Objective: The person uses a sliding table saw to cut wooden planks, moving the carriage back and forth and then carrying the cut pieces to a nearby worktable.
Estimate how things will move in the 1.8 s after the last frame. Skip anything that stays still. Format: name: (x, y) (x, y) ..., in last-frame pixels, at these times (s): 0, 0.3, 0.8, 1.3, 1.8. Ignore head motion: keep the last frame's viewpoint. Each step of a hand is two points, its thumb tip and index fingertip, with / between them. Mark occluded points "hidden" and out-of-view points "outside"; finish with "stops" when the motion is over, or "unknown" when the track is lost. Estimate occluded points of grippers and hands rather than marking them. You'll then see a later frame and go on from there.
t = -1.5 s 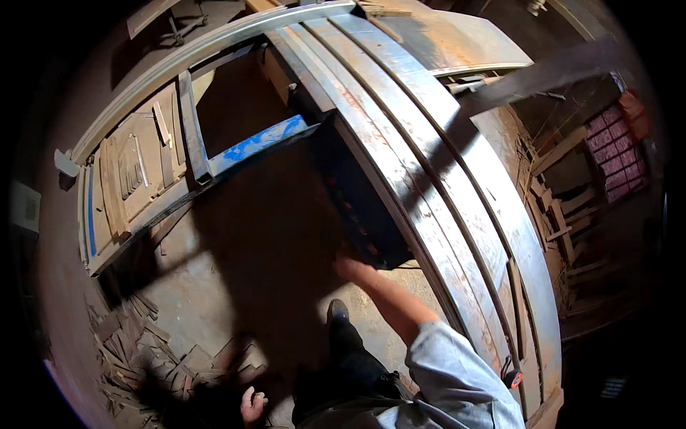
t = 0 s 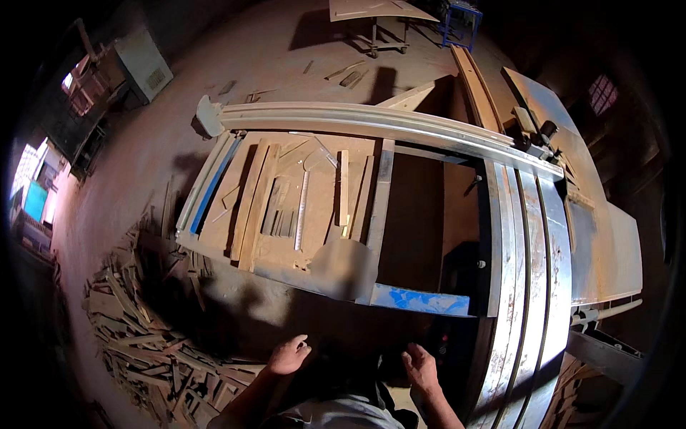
short pale wooden stick: (344, 189) (344, 189) (348, 181) (377, 210) (343, 212)
pair of long wooden planks: (254, 204) (254, 204) (255, 195) (253, 200) (225, 195)
left hand: (308, 349)/(303, 337) (291, 333)/(288, 322) (262, 268)/(242, 237) (238, 252)/(232, 229) (209, 247)/(208, 228)
right hand: (402, 354)/(407, 348) (369, 289)/(375, 275) (347, 220)/(364, 213) (370, 250)/(376, 252) (358, 252)/(366, 254)

